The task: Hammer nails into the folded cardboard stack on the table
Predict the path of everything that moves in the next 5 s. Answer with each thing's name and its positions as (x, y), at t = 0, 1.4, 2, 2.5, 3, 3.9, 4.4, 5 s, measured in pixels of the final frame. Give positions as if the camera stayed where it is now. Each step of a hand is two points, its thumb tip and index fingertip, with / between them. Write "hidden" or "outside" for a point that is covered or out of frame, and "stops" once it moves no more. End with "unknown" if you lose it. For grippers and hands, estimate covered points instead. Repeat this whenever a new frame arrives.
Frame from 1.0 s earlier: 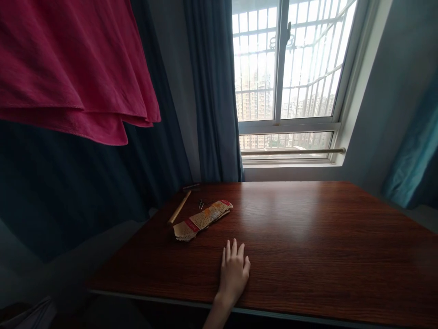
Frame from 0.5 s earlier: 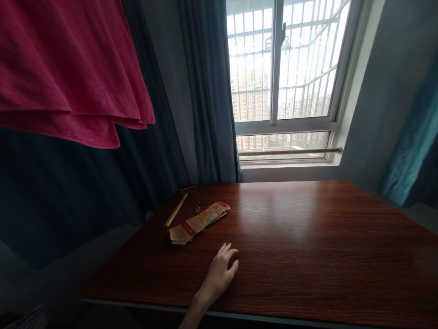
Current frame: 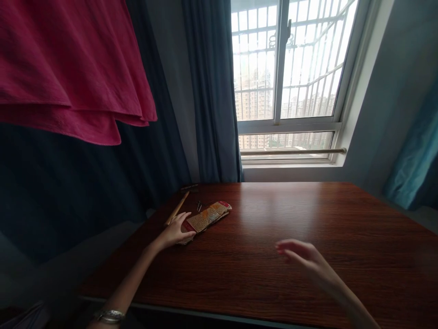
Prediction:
folded printed cardboard stack: (203, 222) (207, 221) (204, 228) (205, 226) (203, 227) (258, 221) (263, 216) (264, 219)
left hand: (195, 231)/(192, 213) (192, 238)/(197, 215) (201, 226)/(202, 218) (204, 233)/(206, 218) unknown
right hand: (288, 253)/(280, 248) (226, 210)/(229, 208) (227, 222)/(231, 207) (222, 230)/(217, 223) (224, 226)/(218, 224) (279, 214)/(280, 209) (280, 216)/(285, 211) (279, 224)/(281, 214)

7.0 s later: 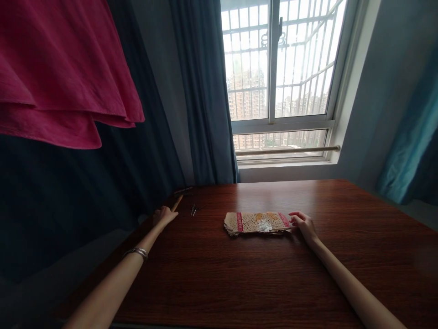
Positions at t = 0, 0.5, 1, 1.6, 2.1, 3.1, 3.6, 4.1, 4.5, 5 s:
wooden-handled hammer: (174, 207) (174, 207) (174, 207) (174, 207) (174, 207) (174, 207) (174, 209) (204, 207) (247, 204) (285, 218)
small metal nail: hidden hidden hidden (211, 216) (230, 227) (239, 246) stops
left hand: (178, 212)/(167, 209) (191, 210)/(190, 212) unknown
right hand: (294, 218)/(290, 216) (294, 219)/(289, 216) (294, 219)/(289, 217) (294, 219)/(289, 217) (294, 219)/(289, 216) (294, 219)/(289, 216) (293, 220)/(289, 218) (288, 217)/(285, 214) (250, 216)/(246, 211) (278, 218)/(278, 219)

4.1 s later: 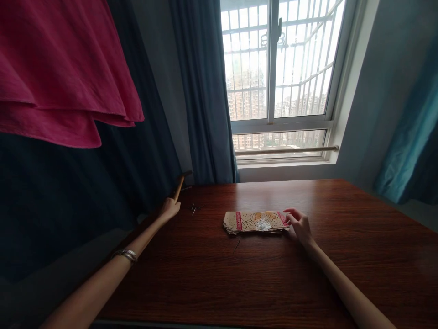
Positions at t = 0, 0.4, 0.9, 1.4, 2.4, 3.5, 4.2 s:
wooden-handled hammer: (203, 205) (246, 202) (283, 215) (290, 216) (295, 218) (291, 221) (292, 221)
small metal nail: (238, 244) (238, 244) (238, 244) (238, 243) (235, 213) (242, 214) (243, 215)
right hand: (287, 216)/(283, 213) (248, 214)/(245, 209) (277, 216)/(277, 217) (283, 215)/(283, 216) (285, 217)/(285, 217) (282, 220)/(284, 219) (282, 220)/(284, 220)

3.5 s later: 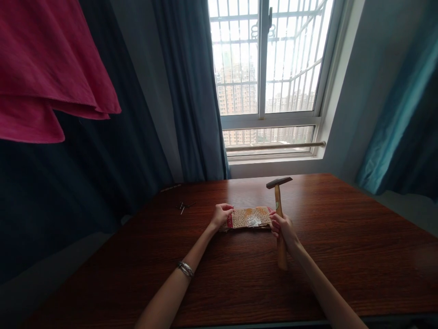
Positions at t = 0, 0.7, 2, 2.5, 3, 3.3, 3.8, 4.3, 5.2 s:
wooden-handled hammer: (279, 217) (280, 217) (259, 217) (259, 220) (259, 221) (260, 222) (259, 220) stops
right hand: (271, 216)/(273, 215) (271, 216)/(273, 215) (252, 207)/(249, 214) (251, 210)/(248, 216) stops

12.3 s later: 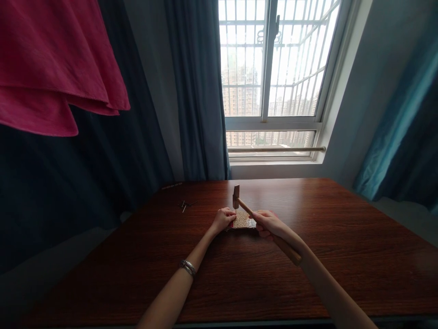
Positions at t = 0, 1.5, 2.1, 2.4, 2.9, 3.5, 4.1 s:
wooden-handled hammer: (260, 222) (272, 217) (291, 214) (301, 224) (319, 237) (317, 237) (314, 238)
small metal nail: (235, 214) (236, 213) (203, 202) hidden hidden hidden hidden
left hand: (237, 215)/(238, 215) (235, 216)/(236, 215) (202, 202)/(204, 200) (179, 209)/(180, 208) (184, 209)/(185, 211) (180, 210)/(182, 209) (186, 209)/(184, 210)
right hand: (253, 211)/(253, 219) (266, 207)/(260, 209) (287, 205)/(280, 203) (296, 217)/(292, 217) (318, 241)/(319, 239) (317, 243)/(318, 240) (313, 245)/(315, 242)

